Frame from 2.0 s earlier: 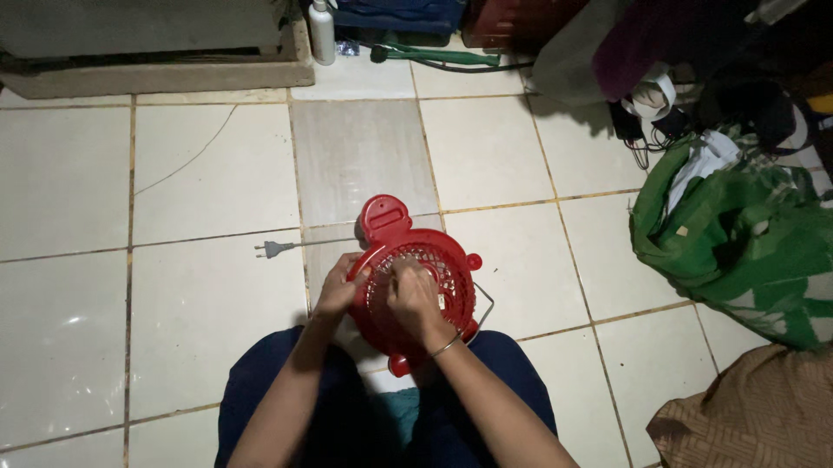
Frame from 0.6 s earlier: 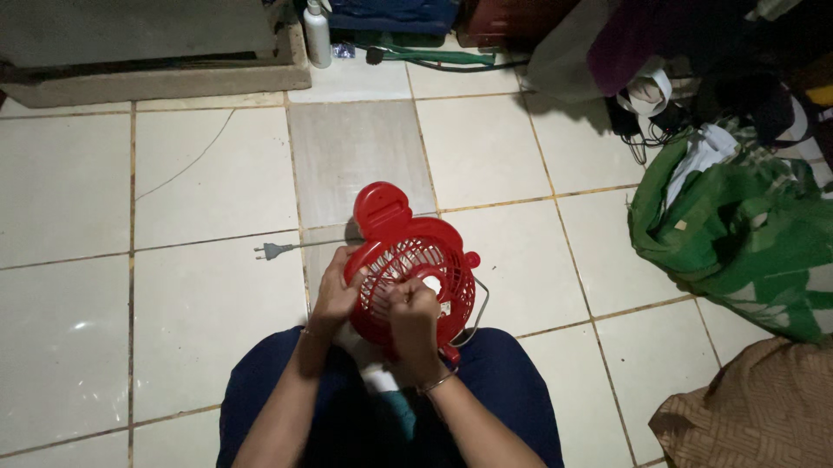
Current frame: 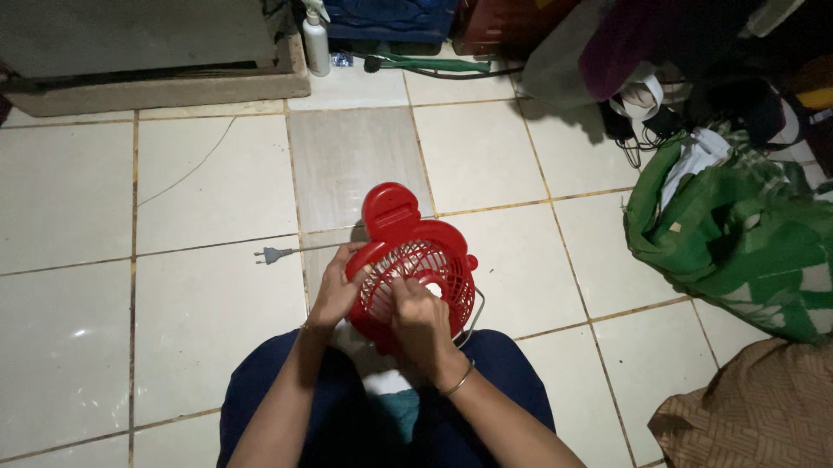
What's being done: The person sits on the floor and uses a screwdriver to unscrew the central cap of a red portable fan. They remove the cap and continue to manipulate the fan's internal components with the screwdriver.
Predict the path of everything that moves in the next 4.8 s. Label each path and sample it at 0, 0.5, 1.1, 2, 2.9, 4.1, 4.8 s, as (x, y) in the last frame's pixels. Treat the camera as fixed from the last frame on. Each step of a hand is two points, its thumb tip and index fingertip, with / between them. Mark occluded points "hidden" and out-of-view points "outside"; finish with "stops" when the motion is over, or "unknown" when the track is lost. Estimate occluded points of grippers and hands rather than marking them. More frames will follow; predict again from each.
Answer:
red portable fan: (410, 276) (409, 270) (409, 264) (411, 259) (407, 242) (409, 242) (412, 238)
yellow-handled screwdriver: (391, 285) (393, 283) (394, 278) (404, 293) (408, 276) stops
left hand: (369, 267)/(368, 246) (367, 263)/(365, 242) (369, 255)/(361, 225) (368, 263)/(361, 225) (372, 255)/(365, 220) (375, 251)/(370, 216) (378, 252)/(370, 217)
right hand: (394, 297)/(398, 291) (397, 286)/(396, 292) (402, 282)/(400, 284) (406, 294)/(412, 292) (414, 278)/(410, 277) (413, 282)/(413, 283) (413, 280)/(419, 290)

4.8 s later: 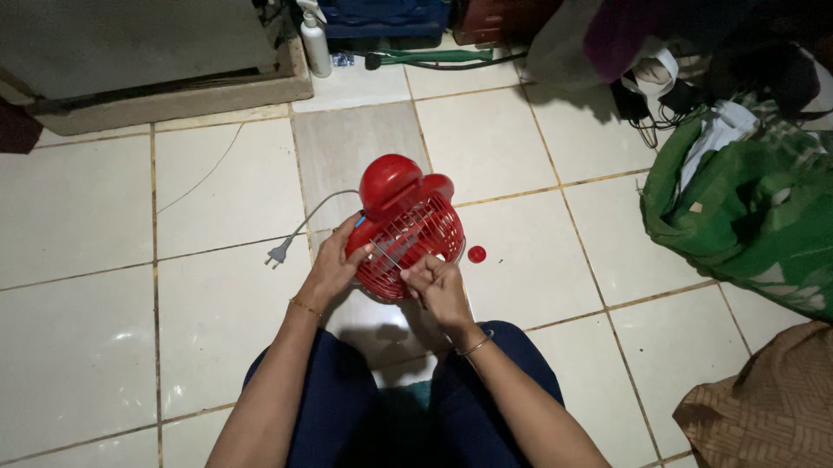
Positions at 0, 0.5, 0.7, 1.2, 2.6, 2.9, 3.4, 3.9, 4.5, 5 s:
red portable fan: (405, 231) (405, 233) (407, 231) (408, 232) (426, 239) (407, 230) (396, 227) (398, 230) (391, 242) (376, 251)
yellow-handled screwdriver: (402, 269) (407, 269) (406, 270) (407, 272) (455, 282) (477, 272) (477, 277) (461, 283) (473, 282) (519, 263)
left hand: (371, 247)/(362, 213) (372, 245)/(363, 213) (375, 247)/(366, 212) (376, 248)/(367, 213) (393, 249)/(386, 211) (377, 242)/(366, 210) (371, 246)/(359, 209) (400, 232)/(363, 192) (377, 231)/(365, 214) (340, 230)/(335, 220)
right hand: (404, 272)/(411, 282) (422, 286)/(414, 275) (408, 283)/(411, 276) (411, 277)/(415, 281) (461, 285)/(463, 288) (481, 280)/(479, 281) (480, 283)/(479, 286) (464, 288)/(462, 291) (476, 287)/(472, 290) (511, 268)/(513, 273)

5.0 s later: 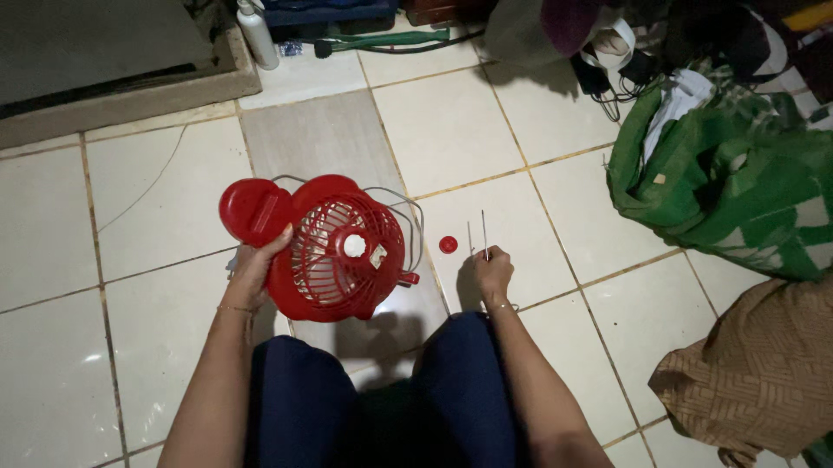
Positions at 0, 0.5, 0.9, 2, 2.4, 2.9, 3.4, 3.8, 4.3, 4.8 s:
red portable fan: (331, 248) (323, 250) (312, 256) (314, 252) (316, 251) (306, 248) (306, 249) (305, 248) (295, 229) (321, 218)
yellow-handled screwdriver: (485, 248) (482, 247) (470, 243) (479, 245) (463, 241) (476, 240) (471, 239) (470, 243) (475, 233) (468, 249)
left hand: (288, 230)/(285, 219) (267, 225)/(273, 221) (250, 231)/(265, 236) (331, 310)/(332, 309) (350, 311)/(351, 300) (342, 302)/(341, 289) (348, 299)/(351, 285) (336, 303)/(341, 287) (321, 308)/(331, 286) (338, 315)/(347, 293)
right hand: (478, 254)/(480, 258) (474, 254)/(483, 257) (473, 251)/(475, 249) (469, 250)/(473, 251) (465, 248)/(465, 247) (468, 245)/(472, 246) (470, 247)/(471, 249) (469, 252)/(475, 250) (458, 238)/(459, 241) (447, 258)/(450, 256)

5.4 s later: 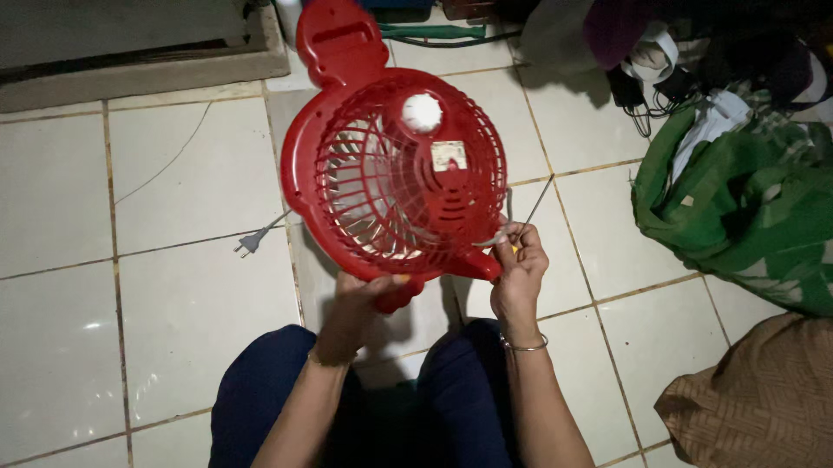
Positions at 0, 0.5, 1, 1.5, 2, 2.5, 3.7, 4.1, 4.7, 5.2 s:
red portable fan: (393, 172) (416, 159) (425, 152) (413, 149) (414, 164) (413, 177) (400, 217) (405, 203) (402, 209) (400, 209)
yellow-handled screwdriver: (522, 233) (549, 242) (579, 241) (565, 225) (532, 229) (549, 218) (546, 171) (543, 176) (539, 182) (534, 188)
left hand: (398, 281)/(402, 261) (398, 293)/(408, 283) (415, 271)/(420, 235) (411, 269)/(413, 237) (408, 286)/(409, 260) (388, 296)/(396, 284) (355, 276)/(367, 266) (350, 273)/(347, 243) (324, 279)/(349, 256) (301, 254)/(348, 241)
right hand: (499, 231)/(503, 232) (528, 236)/(528, 235) (553, 233)/(556, 236) (541, 222)/(545, 225) (515, 231)/(519, 226) (529, 216)/(532, 215) (528, 167)/(528, 169) (527, 172)/(528, 176) (522, 180)/(522, 185) (517, 186)/(517, 191)

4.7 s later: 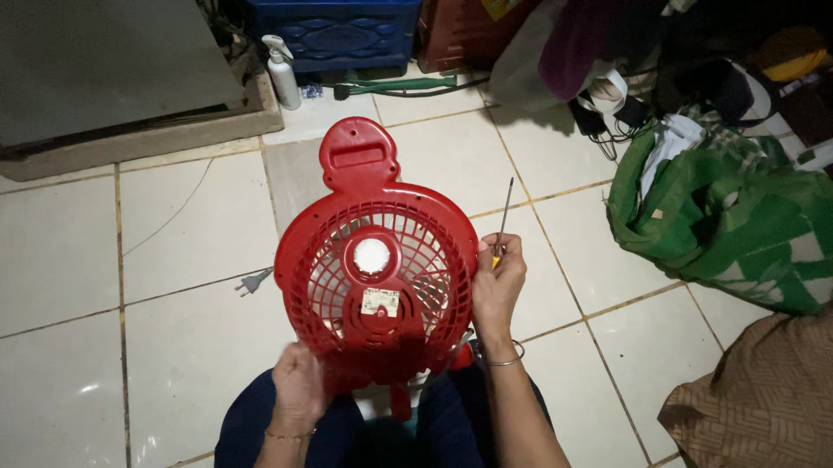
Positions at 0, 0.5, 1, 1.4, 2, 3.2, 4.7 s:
red portable fan: (376, 273) (373, 274) (385, 280) (390, 286) (401, 306) (405, 305) (362, 311)
yellow-handled screwdriver: (500, 242) (496, 247) (492, 258) (478, 259) (461, 238) (447, 237) (328, 241)
left hand: (307, 343)/(332, 317) (283, 322)/(329, 304) (303, 315)/(300, 286) (325, 327)/(322, 297) (339, 336)/(343, 329) (402, 293)/(376, 246) (309, 274)/(299, 256)
right hand: (484, 240)/(485, 245) (480, 246)/(481, 250) (480, 255)/(479, 257) (467, 260)/(464, 260) (448, 245)/(447, 243) (434, 238)/(435, 237) (314, 258)/(315, 257)

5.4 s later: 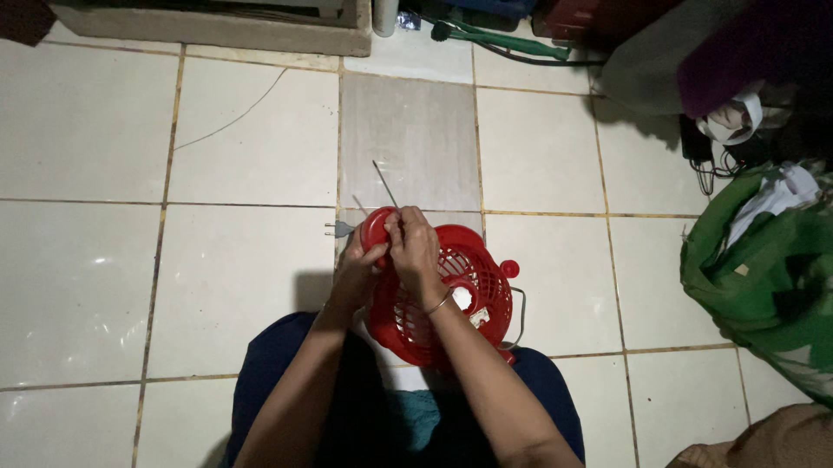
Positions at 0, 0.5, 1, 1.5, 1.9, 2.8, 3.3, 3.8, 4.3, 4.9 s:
red portable fan: (436, 291) (435, 290) (433, 288) (434, 293) (431, 296) (427, 297) (446, 302) (473, 306) (482, 306) (494, 311)
yellow-handled screwdriver: (397, 209) (384, 210) (412, 246) (421, 242) (410, 235) (409, 242) (447, 266) (509, 285) (525, 301) (519, 317)
left hand: (385, 249)/(382, 223) (387, 254)/(387, 229) (387, 255)/(393, 231) (392, 249)/(386, 219) (389, 258)/(388, 221) (386, 256)/(382, 226) (418, 259)/(400, 225) (464, 271)/(445, 220) (476, 276)/(462, 225) (490, 283)/(481, 232)
right hand: (392, 222)/(393, 223) (386, 224)/(388, 219) (428, 261)/(422, 245) (427, 256)/(425, 247) (423, 238)/(420, 236) (419, 244)/(409, 241) (458, 263)/(453, 264) (519, 295)/(513, 291) (525, 305)/(529, 306) (527, 319)/(528, 321)

